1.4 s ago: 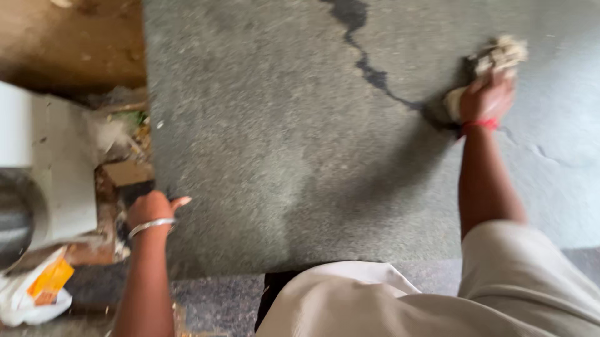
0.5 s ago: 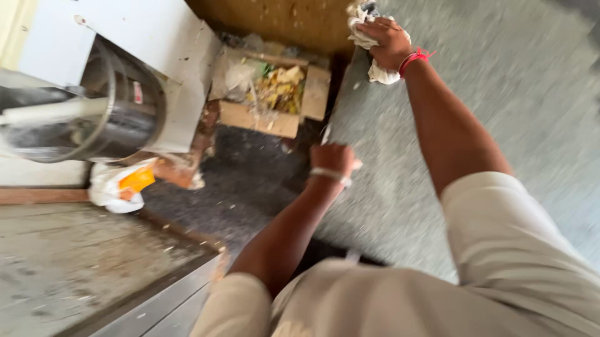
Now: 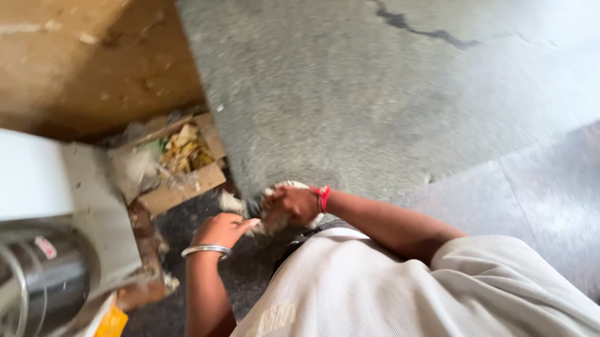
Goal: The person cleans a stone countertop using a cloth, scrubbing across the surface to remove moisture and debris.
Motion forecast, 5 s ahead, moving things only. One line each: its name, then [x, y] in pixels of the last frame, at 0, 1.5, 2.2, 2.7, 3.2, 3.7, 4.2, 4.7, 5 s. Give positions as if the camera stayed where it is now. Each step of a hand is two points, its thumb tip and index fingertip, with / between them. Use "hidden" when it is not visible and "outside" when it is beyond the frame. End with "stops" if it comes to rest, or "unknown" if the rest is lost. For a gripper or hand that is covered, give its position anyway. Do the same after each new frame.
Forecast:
frayed beige cleaning cloth: [270, 206] [572, 150] [489, 97] outside outside outside outside outside outside
left hand: [260, 217]/[241, 225] [553, 190]/[535, 167] [509, 127]/[492, 93] outside outside outside outside outside outside
right hand: [291, 222]/[272, 222] outside outside outside outside outside outside outside outside

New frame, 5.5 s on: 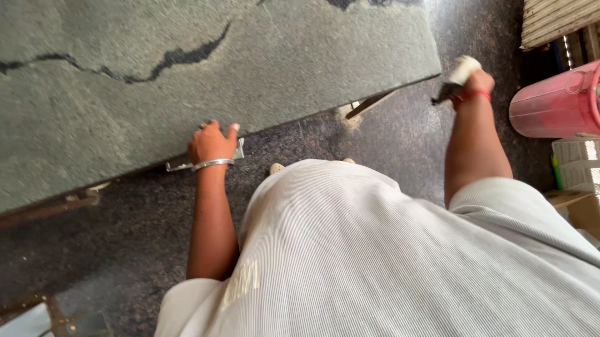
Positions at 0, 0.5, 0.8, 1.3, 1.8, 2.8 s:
frayed beige cleaning cloth: [457, 80] [449, 58] [415, 37] outside [435, 56] outside
left hand: [236, 125]/[213, 121] [246, 111]/[223, 122] [240, 98]/[217, 115] [245, 93]/[221, 110] [242, 92]/[218, 108] [254, 124]/[230, 124]
right hand: [473, 58]/[474, 50] [436, 61]/[441, 52] [409, 24]/[435, 2] outside [447, 57]/[452, 54] outside

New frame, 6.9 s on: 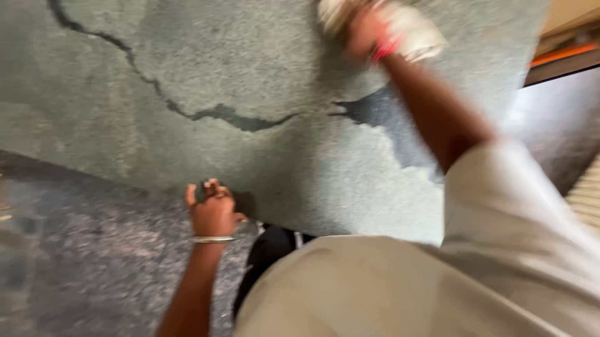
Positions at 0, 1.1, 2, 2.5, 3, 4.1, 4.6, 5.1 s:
frayed beige cleaning cloth: hidden [439, 198] [171, 60] [45, 7] outside outside [301, 205] [144, 164]
left hand: [243, 216]/[224, 187] [169, 236]/[151, 208] outside outside outside outside outside outside

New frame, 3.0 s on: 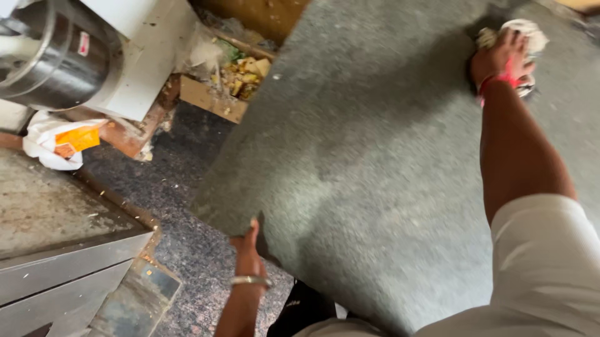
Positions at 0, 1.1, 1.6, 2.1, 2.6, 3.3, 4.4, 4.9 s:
frayed beige cleaning cloth: [514, 49] outside outside outside [402, 323] [244, 254] [234, 162] [243, 140]
left hand: [256, 217]/[236, 226] [400, 261]/[347, 237] [492, 326]/[452, 281] outside/[319, 311] outside [188, 302]/[157, 284] [219, 176]/[217, 148] [210, 169]/[211, 139]
right hand: [484, 46]/[507, 28] outside outside outside [376, 328]/[398, 310] [247, 274]/[231, 256] [255, 196]/[255, 185] [221, 158]/[217, 135]

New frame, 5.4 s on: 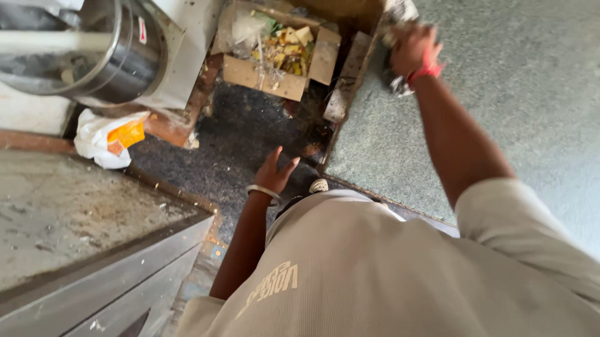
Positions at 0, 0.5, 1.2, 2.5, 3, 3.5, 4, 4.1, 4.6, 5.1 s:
frayed beige cleaning cloth: [403, 39] [470, 186] [548, 204] [547, 327] outside outside outside outside [245, 257] [197, 248]
left hand: [299, 161]/[280, 144] [394, 135]/[388, 98] [469, 172]/[447, 145] [538, 284]/[539, 268] [465, 303]/[473, 284] [368, 335]/[371, 320] [321, 324]/[325, 307] [301, 308]/[305, 292] [219, 245]/[223, 232] [129, 294]/[135, 279]
right hand: [398, 51]/[393, 31] [470, 214]/[465, 190] [550, 239]/[546, 222] outside outside outside outside [359, 326]/[364, 324] [272, 262]/[274, 262] [183, 216]/[186, 214]

